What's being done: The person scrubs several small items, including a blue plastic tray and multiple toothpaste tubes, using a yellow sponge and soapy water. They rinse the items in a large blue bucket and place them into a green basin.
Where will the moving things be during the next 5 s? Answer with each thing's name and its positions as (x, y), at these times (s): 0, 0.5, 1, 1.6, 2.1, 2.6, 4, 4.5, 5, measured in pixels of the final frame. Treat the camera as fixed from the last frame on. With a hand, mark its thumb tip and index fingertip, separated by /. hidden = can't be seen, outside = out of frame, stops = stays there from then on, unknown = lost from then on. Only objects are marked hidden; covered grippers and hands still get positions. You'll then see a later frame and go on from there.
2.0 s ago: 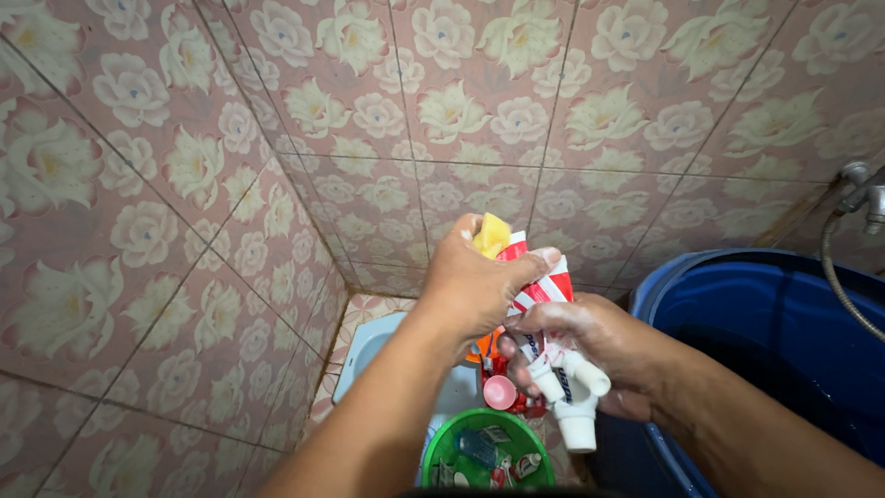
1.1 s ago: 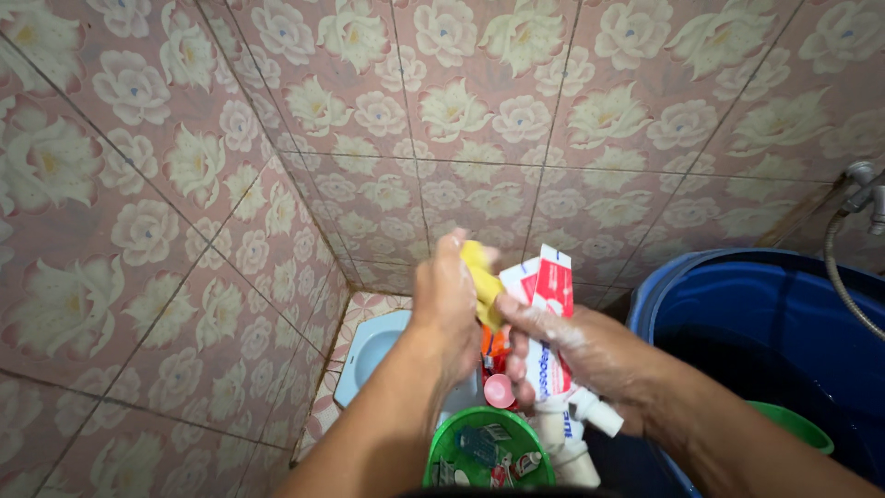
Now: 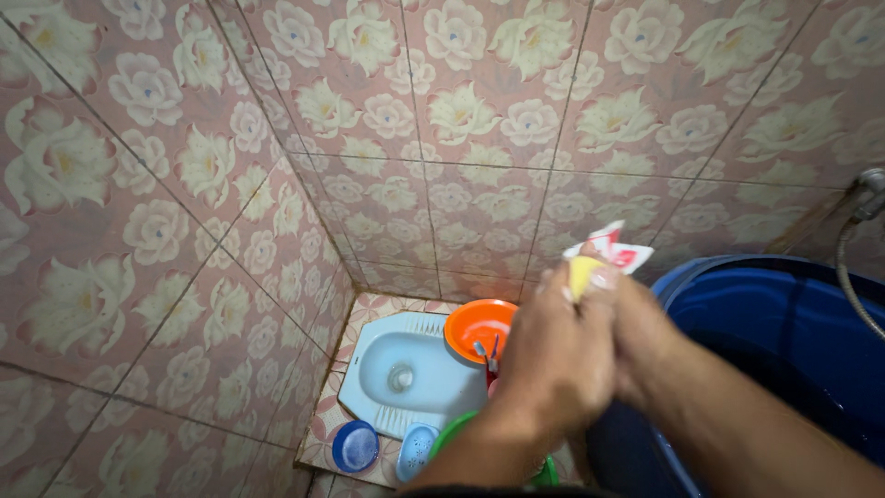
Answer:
yellow sponge: (581, 275) (554, 278) (470, 259) (495, 261) (559, 276) (577, 263) (558, 232) (548, 233) (584, 269)
bunch of red and white toothpaste tubes: (608, 259) (617, 239) (609, 238) (571, 252) (563, 250) (577, 229) (603, 231) (587, 250) (586, 242)
left hand: (594, 286)/(580, 277) (574, 266)/(551, 261) (490, 260)/(482, 264) (525, 255)/(507, 253) (568, 309)/(552, 259) (597, 271)/(566, 229) (551, 254)/(548, 225) (544, 244)/(535, 220) (570, 278)/(568, 257)
right hand: (583, 249)/(554, 271) (579, 227)/(549, 249) (566, 230)/(550, 245) (540, 230)/(513, 261) (547, 237)/(535, 249) (587, 185)/(546, 215) (580, 224)/(550, 229) (572, 238)/(536, 243) (587, 213)/(534, 235)

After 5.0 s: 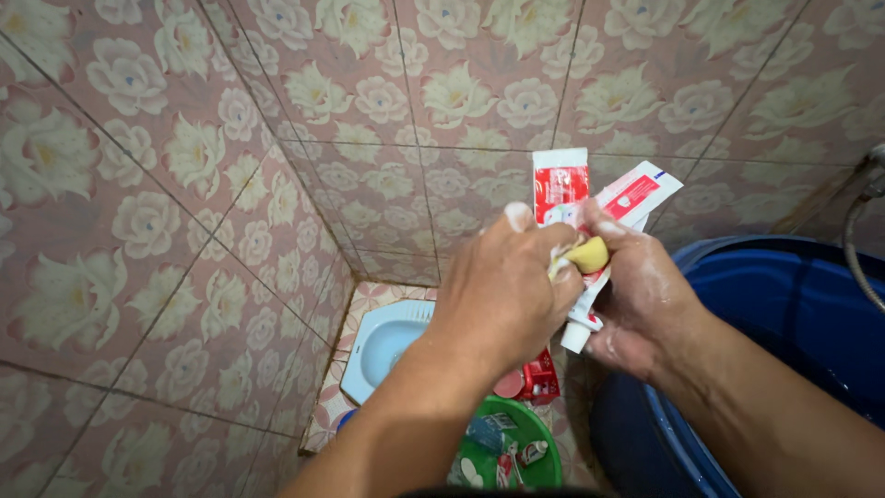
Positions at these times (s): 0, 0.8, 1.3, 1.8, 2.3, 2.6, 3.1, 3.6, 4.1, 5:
yellow sponge: (585, 256) (518, 194) (536, 219) (526, 216) (572, 252) (557, 267) (531, 324) (525, 392) (514, 465) (466, 457)
bunch of red and white toothpaste tubes: (588, 228) (564, 264) (584, 259) (592, 242) (657, 193) (658, 196) (603, 276) (555, 409) (550, 465) (529, 467)
left hand: (570, 265)/(569, 244) (517, 204)/(518, 184) (539, 234)/(530, 210) (566, 205)/(528, 214) (602, 247)/(573, 226) (609, 258)/(563, 247) (519, 300)/(542, 341) (547, 386)/(548, 396) (516, 446)/(517, 445) (455, 439)/(467, 450)
right hand: (589, 198)/(533, 221) (535, 261)/(522, 283) (577, 233)/(529, 248) (577, 204)/(542, 208) (595, 189)/(589, 218) (586, 181)/(590, 219) (564, 265)/(561, 299) (545, 383)/(520, 427) (528, 446)/(525, 468) (514, 459)/(512, 464)

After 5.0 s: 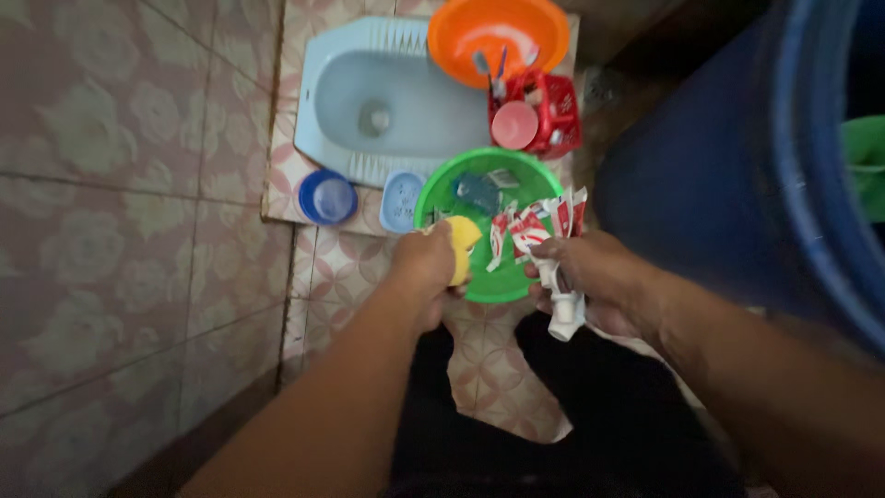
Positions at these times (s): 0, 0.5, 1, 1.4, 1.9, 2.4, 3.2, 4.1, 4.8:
yellow sponge: (460, 246) (453, 255) (445, 239) (387, 213) (329, 198) (332, 217) (332, 217) (332, 217) hidden
bunch of red and white toothpaste tubes: (553, 253) (536, 261) (504, 251) (484, 253) (484, 253) (484, 253) (484, 253) (484, 253) hidden
left hand: (444, 225)/(460, 237) (448, 242)/(452, 245) (442, 235)/(443, 228) (383, 210)/(384, 209) (328, 200)/(335, 214) (559, 207)/(585, 225) (599, 185)/(577, 192) (632, 115)/(609, 139) outside
right hand: (535, 246)/(530, 252) (527, 253)/(520, 259) (524, 247)/(525, 252) (537, 239)/(514, 239) (523, 184)/(487, 215) (640, 145)/(494, 163) (785, 98)/(667, 183) outside/(867, 70) outside

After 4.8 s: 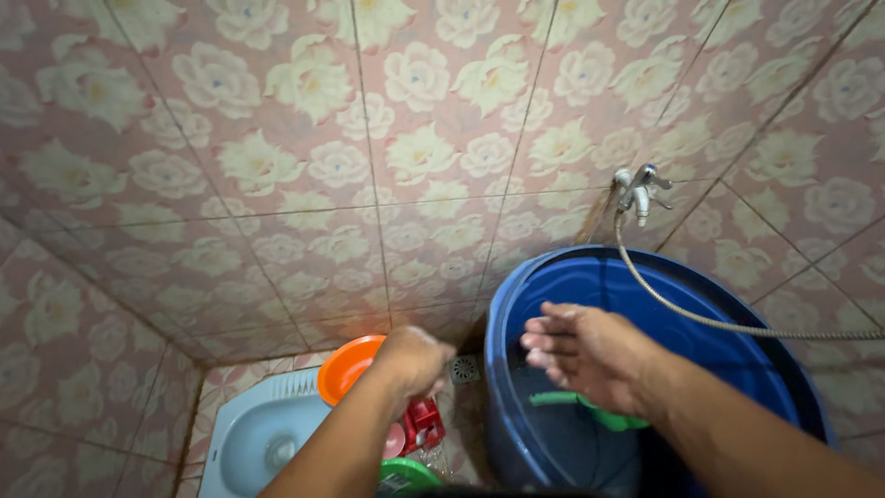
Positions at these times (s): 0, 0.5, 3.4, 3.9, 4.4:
metal shower hose: (712, 322) (712, 322) (712, 322) outside outside
left hand: (451, 359)/(443, 374) (539, 272)/(543, 282) outside outside outside
right hand: (547, 309)/(532, 329) (668, 251)/(646, 266) unknown

